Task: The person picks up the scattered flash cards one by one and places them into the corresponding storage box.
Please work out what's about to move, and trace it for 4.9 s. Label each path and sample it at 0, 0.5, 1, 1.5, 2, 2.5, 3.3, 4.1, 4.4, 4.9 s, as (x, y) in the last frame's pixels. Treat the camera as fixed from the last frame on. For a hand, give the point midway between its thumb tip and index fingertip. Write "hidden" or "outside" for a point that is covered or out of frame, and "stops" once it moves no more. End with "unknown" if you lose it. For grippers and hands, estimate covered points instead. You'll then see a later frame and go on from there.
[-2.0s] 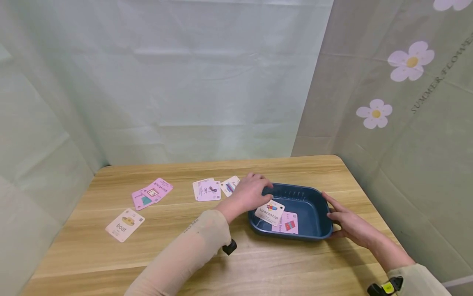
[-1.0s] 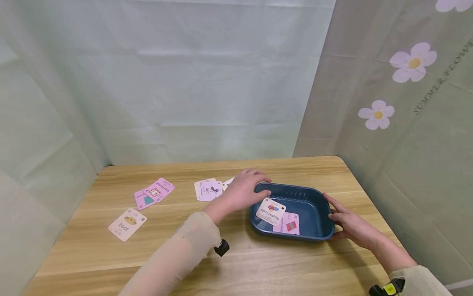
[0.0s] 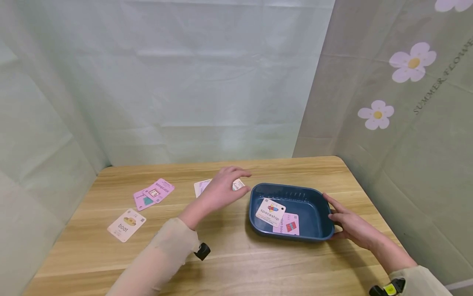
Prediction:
left hand: (243, 182) (229, 181) (212, 182) (193, 183) (175, 186) (155, 191) (136, 201) (118, 219) (114, 225) (113, 226)

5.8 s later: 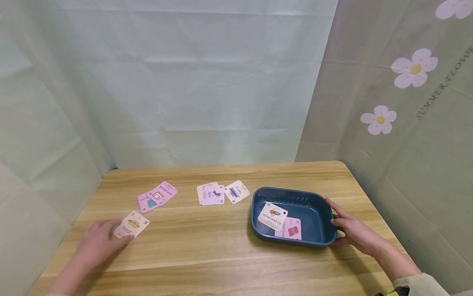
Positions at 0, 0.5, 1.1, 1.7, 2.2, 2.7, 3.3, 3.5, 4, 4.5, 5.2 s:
cream boat flash card: (131, 226) (130, 227) (126, 229) (127, 232) (127, 231) (127, 225) (133, 219) (135, 216) (143, 213) (152, 211) (167, 209)
left hand: (117, 228) (116, 229) (110, 225) (105, 223) (105, 221) (106, 217) (112, 212) (114, 211) (122, 208) (131, 206) (147, 202)

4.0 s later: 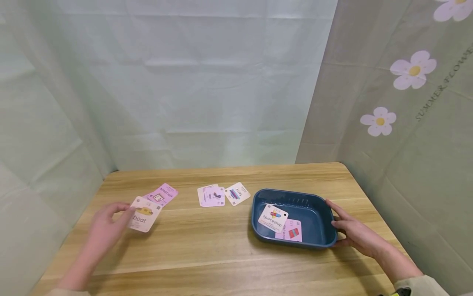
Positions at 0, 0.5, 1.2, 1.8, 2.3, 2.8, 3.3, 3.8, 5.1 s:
cream boat flash card: (144, 214) (152, 211) (167, 208) (178, 203) (189, 197) (201, 193) (211, 191) (221, 189) (249, 190)
left hand: (123, 210) (132, 208) (148, 204) (160, 199) (173, 194) (183, 190) (194, 187) (205, 183) (233, 183)

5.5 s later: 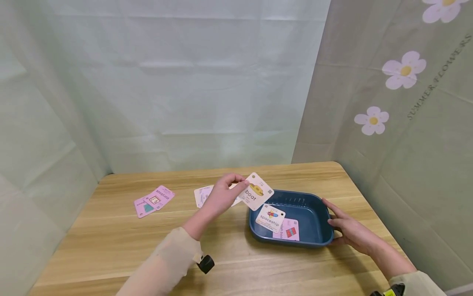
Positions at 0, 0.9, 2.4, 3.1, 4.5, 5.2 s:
cream boat flash card: (255, 191) (276, 196) (297, 222) stops
left hand: (240, 184) (262, 188) (288, 213) (292, 217) (291, 202) (293, 202)

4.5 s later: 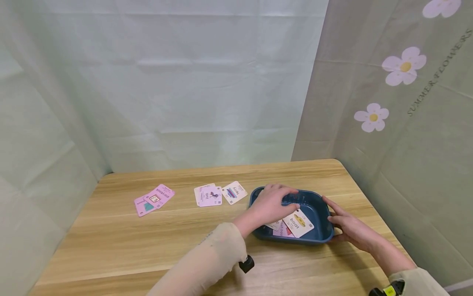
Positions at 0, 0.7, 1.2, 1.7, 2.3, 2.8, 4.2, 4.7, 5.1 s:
left hand: (292, 199) (293, 199) (288, 198) (273, 196) (252, 192) (228, 194) (179, 197) (160, 195) (151, 198)

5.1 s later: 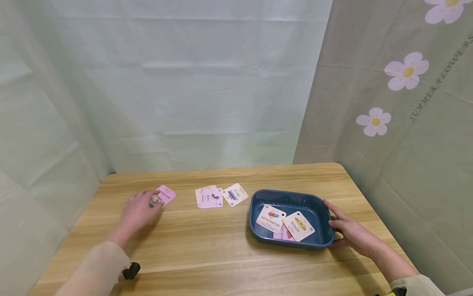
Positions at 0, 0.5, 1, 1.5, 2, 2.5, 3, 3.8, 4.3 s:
left hand: (152, 198) (148, 198) (147, 199) (147, 200) (146, 201) (146, 202) (146, 202) (144, 200) (140, 198)

